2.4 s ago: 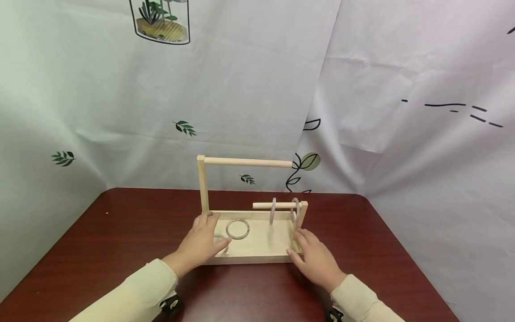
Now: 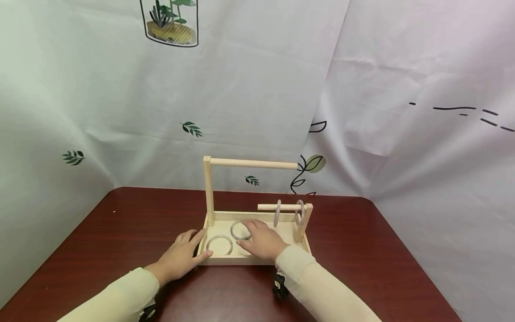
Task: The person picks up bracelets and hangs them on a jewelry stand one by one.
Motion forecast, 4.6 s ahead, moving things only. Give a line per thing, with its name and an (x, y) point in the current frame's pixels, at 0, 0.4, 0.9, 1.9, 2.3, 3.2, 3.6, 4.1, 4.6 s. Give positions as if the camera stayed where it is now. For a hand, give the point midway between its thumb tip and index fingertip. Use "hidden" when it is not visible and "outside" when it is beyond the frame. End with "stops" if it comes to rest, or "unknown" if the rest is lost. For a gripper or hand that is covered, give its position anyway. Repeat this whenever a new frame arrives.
pale translucent bangle bracelet: (241, 230) (241, 230) (241, 230) (241, 230) (240, 231) (241, 233) (240, 233) (237, 230) (231, 223)
right hand: (235, 233) (233, 231) (232, 231) (233, 234) (234, 234) (238, 238) (235, 239) (232, 232) (225, 226)

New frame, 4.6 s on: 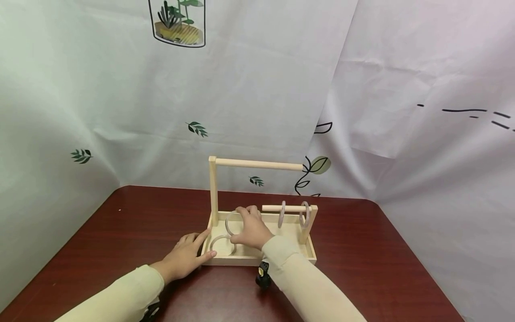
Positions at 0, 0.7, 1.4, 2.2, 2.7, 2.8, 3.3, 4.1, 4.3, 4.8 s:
pale translucent bangle bracelet: (236, 224) (234, 212) (262, 191) (290, 177) (298, 174) (299, 173) (298, 170) (291, 171) (289, 172) (279, 173)
right hand: (229, 226) (227, 213) (254, 190) (285, 175) (294, 171) (296, 170) (297, 166) (286, 169) (285, 170) (275, 172)

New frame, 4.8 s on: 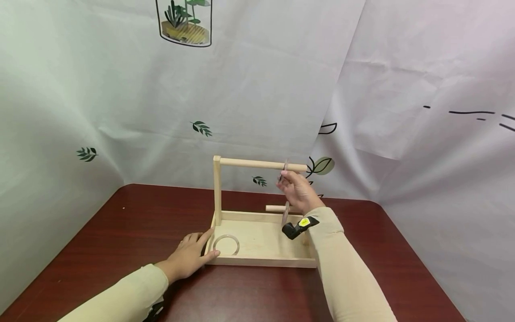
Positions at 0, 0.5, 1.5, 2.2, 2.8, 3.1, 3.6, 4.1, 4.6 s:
pale translucent bangle bracelet: (283, 174) (270, 173) (250, 171) (240, 169) (234, 172) stops
right hand: (279, 172) (265, 171) (244, 169) (234, 169) (228, 170) (228, 170) (229, 168) (231, 170) (231, 178)

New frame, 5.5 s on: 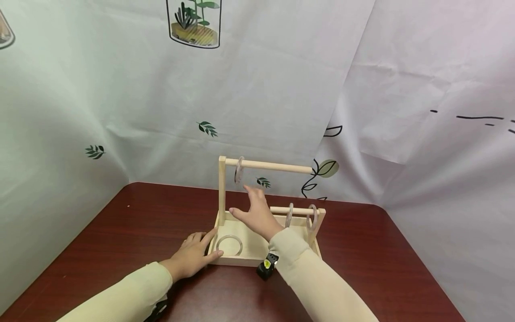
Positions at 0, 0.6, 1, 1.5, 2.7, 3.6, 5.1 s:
pale translucent bangle bracelet: (229, 245) (229, 245) (229, 245) (229, 245) (230, 243) (230, 243) (235, 228)
right hand: (232, 198) (222, 224) (222, 232) (222, 241) (224, 247) (226, 252) (230, 231)

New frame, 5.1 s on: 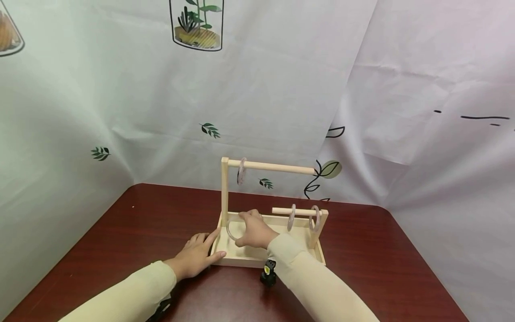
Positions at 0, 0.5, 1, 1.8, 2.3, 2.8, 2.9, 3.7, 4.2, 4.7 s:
pale translucent bangle bracelet: (237, 229) (237, 221) (238, 216) (254, 201) (267, 193) (286, 184) (289, 182) (311, 175) (310, 173) (305, 173)
right hand: (233, 231) (231, 224) (232, 219) (248, 203) (261, 194) (280, 183) (284, 182) (307, 174) (307, 171) (302, 171)

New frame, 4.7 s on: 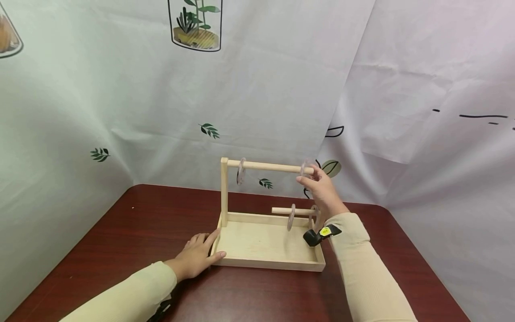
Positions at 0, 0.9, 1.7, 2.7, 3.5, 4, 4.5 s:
pale translucent bangle bracelet: (304, 173) (293, 176) (283, 176) (276, 175) stops
right hand: (301, 171) (288, 174) (277, 174) (270, 175) (271, 174) (274, 175) unknown

